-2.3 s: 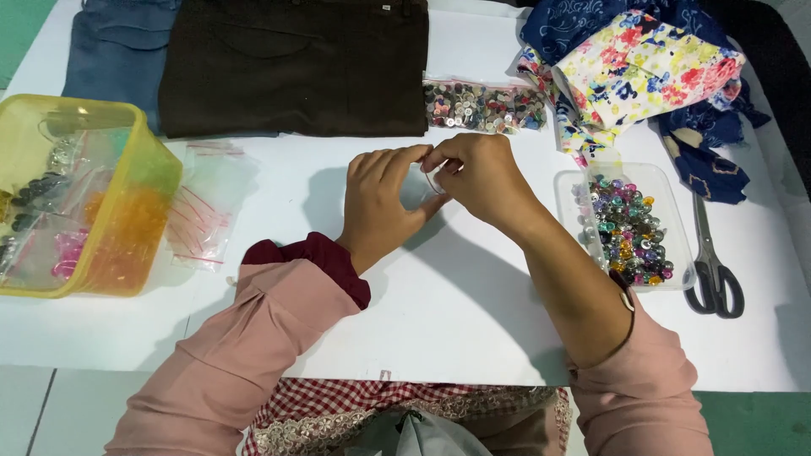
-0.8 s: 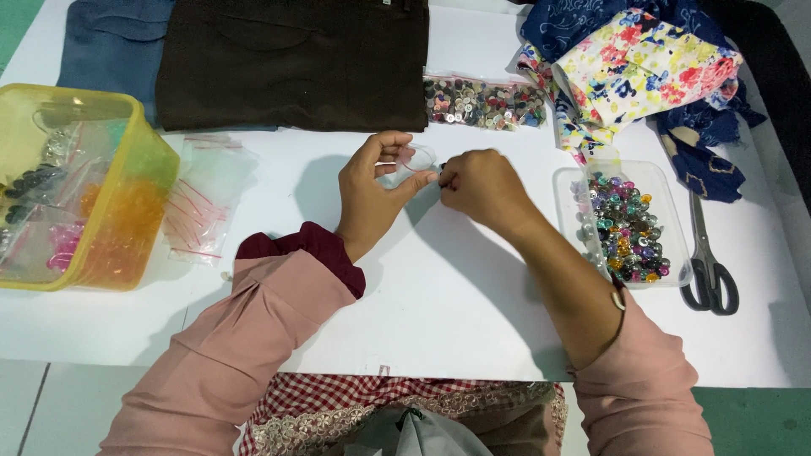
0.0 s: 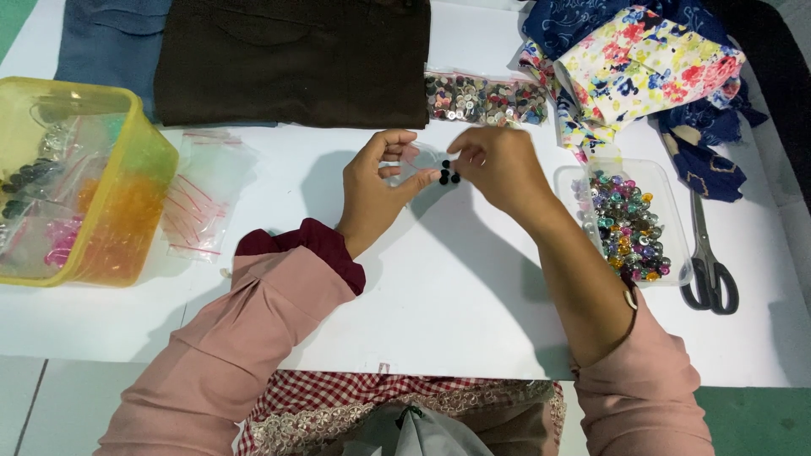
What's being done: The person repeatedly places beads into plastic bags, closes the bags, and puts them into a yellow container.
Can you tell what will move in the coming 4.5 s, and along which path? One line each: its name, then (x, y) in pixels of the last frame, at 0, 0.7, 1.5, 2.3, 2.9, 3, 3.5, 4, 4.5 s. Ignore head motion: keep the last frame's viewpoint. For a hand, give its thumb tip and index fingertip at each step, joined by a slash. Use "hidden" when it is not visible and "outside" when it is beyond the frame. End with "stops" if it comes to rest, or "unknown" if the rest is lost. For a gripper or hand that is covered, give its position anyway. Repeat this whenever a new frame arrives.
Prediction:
pair of black beads: hidden hidden (456, 167) (464, 147) hidden hidden hidden hidden hidden
pair of black beads: (445, 168) (445, 168) (445, 168) (445, 168) (445, 168) (445, 168) (447, 163) (449, 133) hidden
right hand: (460, 163)/(451, 150) (452, 181)/(445, 173) (456, 142)/(453, 127) (466, 153)/(465, 141) (434, 145)/(436, 119) (450, 132)/(450, 113) (447, 170)/(448, 152) (450, 138)/(448, 123) (434, 148)/(415, 135)

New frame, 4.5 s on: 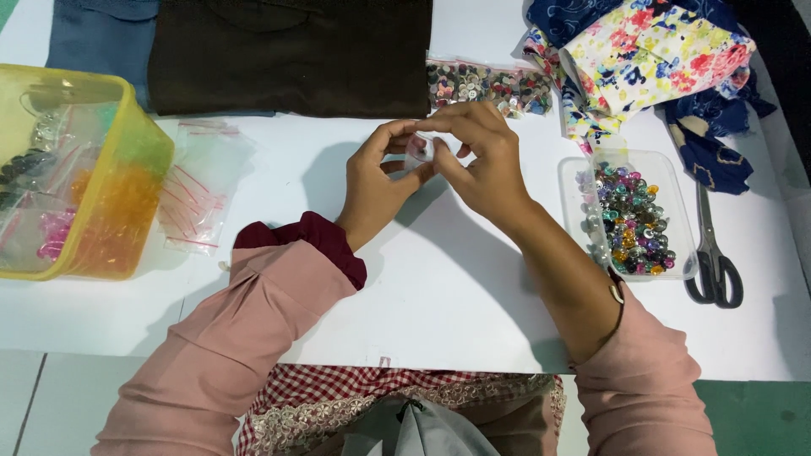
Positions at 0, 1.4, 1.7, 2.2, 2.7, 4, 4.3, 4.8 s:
clear zip bag for black beads: (419, 152) (319, 208) (135, 183) (124, 143) (109, 140) hidden hidden hidden
left hand: (441, 163)/(419, 126) (336, 229)/(317, 189) (135, 176)/(120, 162) (72, 148)/(99, 143) (53, 122)/(55, 112) (579, 215)/(585, 208) (590, 215)/(597, 204) (603, 202)/(611, 194)
right hand: (437, 139)/(417, 125) (334, 193)/(322, 157) (180, 178)/(167, 179) (182, 123)/(161, 142) (133, 112)/(125, 103) (634, 220)/(627, 199) (615, 235)/(617, 202) (646, 209)/(640, 193)

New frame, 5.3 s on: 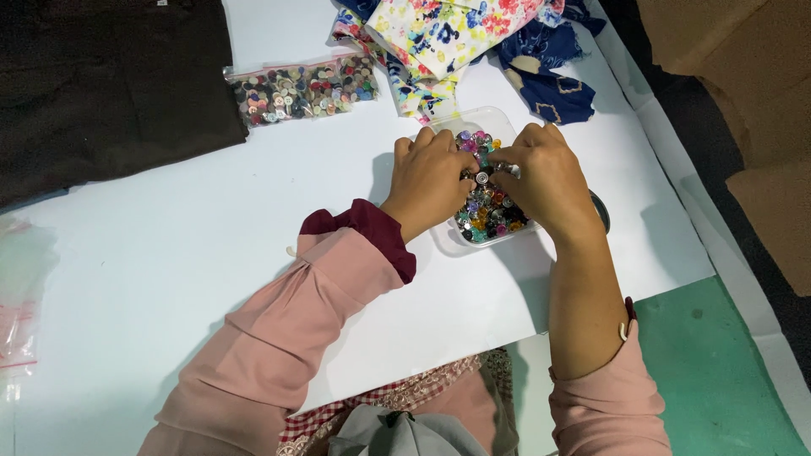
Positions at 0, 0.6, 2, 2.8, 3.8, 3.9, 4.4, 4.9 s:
left hand: (467, 183)/(469, 174) (471, 175)/(470, 173) (291, 180)/(291, 172) (276, 170)/(273, 149) (443, 165)/(448, 167) (445, 162)/(446, 166) (450, 153)/(448, 164) (461, 156)/(464, 154)
right hand: (502, 176)/(493, 157) (494, 171)/(495, 162) (321, 170)/(308, 164) (320, 162)/(307, 151) (481, 157)/(476, 148) (487, 151)/(481, 139) (488, 148)/(481, 145) (494, 170)/(489, 164)

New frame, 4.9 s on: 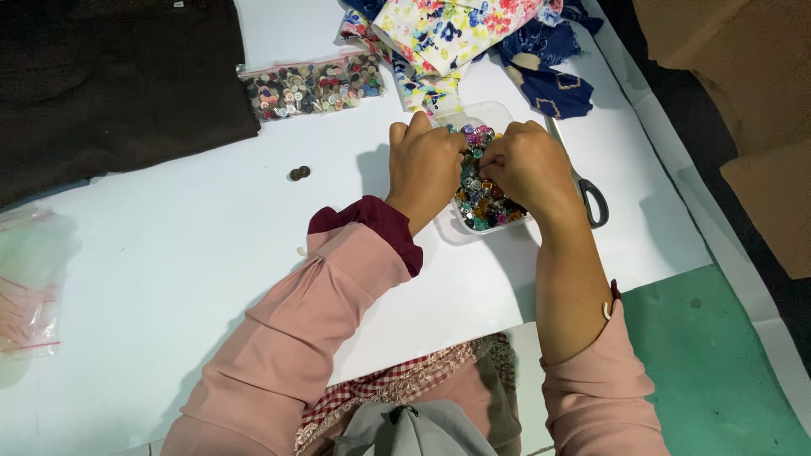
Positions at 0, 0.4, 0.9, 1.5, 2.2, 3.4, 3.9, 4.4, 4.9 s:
dark bronze bead: hidden (424, 157) (305, 185) (304, 184) hidden (300, 187) stops
dark bronze bead: hidden (480, 155) (338, 181) (312, 187) hidden (311, 184) stops
dark bronze bead: hidden hidden hidden hidden hidden hidden hidden (418, 170) (302, 189)
dark bronze bead: hidden hidden hidden hidden hidden hidden hidden (487, 139) (319, 176)
left hand: (459, 156)/(461, 154) (417, 158)/(424, 157) (304, 196)/(300, 185) (303, 192)/(295, 179) (331, 193)/(340, 179) (453, 160)/(455, 165) (467, 163)/(463, 169) (416, 174)/(410, 170) (302, 200)/(301, 188)
right hand: (491, 170)/(486, 164) (487, 155)/(490, 149) (355, 179)/(350, 169) (330, 182)/(327, 178) (395, 163)/(389, 152) (504, 171)/(504, 165) (502, 156)/(504, 156) (486, 134)/(491, 136) (329, 172)/(324, 170)

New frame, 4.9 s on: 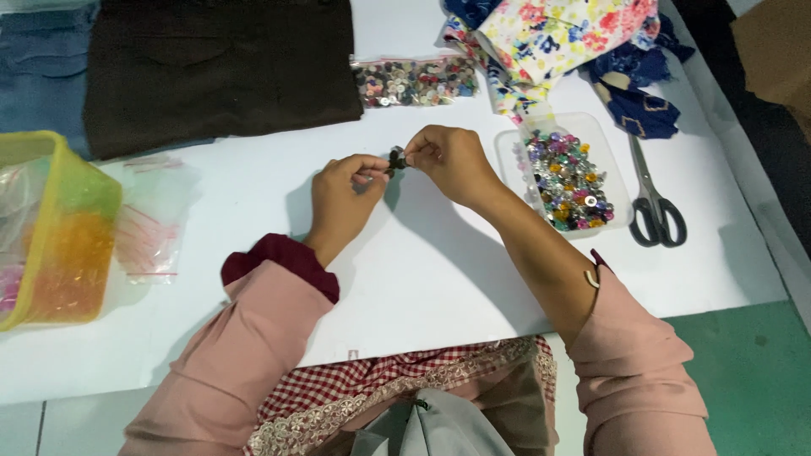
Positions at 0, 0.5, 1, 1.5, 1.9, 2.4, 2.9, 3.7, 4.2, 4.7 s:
dark bronze bead: (404, 160) (395, 169) (395, 168) (396, 174) stops
dark bronze bead: hidden hidden hidden hidden hidden hidden (506, 169) (386, 196) (382, 192) hidden
dark bronze bead: hidden hidden hidden hidden hidden hidden (564, 162) (400, 181) (397, 191) hidden
left hand: (384, 180)/(386, 169) (380, 182)/(375, 171) (377, 177)/(370, 164) (467, 194)/(473, 184) (542, 161)/(544, 162) (536, 162)/(538, 166) (495, 173)/(492, 170) (376, 202)/(376, 201) (373, 198)/(372, 199) (350, 205)/(344, 190)
right hand: (412, 159)/(409, 156) (407, 172)/(402, 169) (405, 172)/(401, 165) (516, 151)/(514, 135) (570, 174)/(566, 166) (569, 180)/(567, 170) (571, 164)/(570, 159) (410, 183)/(407, 177) (407, 192)/(406, 187) (378, 191)/(378, 185)

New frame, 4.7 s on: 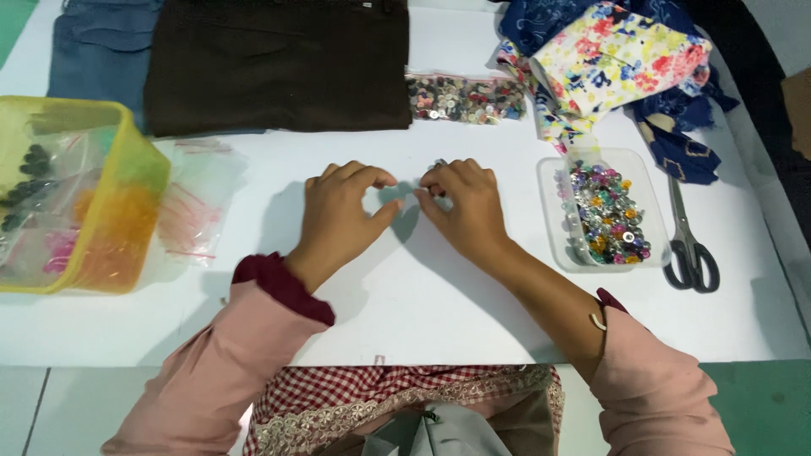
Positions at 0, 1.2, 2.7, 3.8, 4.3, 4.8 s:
empty clear zip bag: hidden (196, 231) (399, 175) (404, 185) (401, 181) (396, 172)
left hand: (395, 202)/(391, 187) (213, 256)/(167, 204) (402, 159)/(394, 162) (433, 200)/(417, 148) (426, 188)/(410, 156) (418, 180)/(399, 154)
right hand: (423, 192)/(425, 186) (220, 223)/(194, 209) (429, 152)/(414, 127) (426, 184)/(415, 177) (424, 168)/(419, 157) (440, 144)/(433, 131)

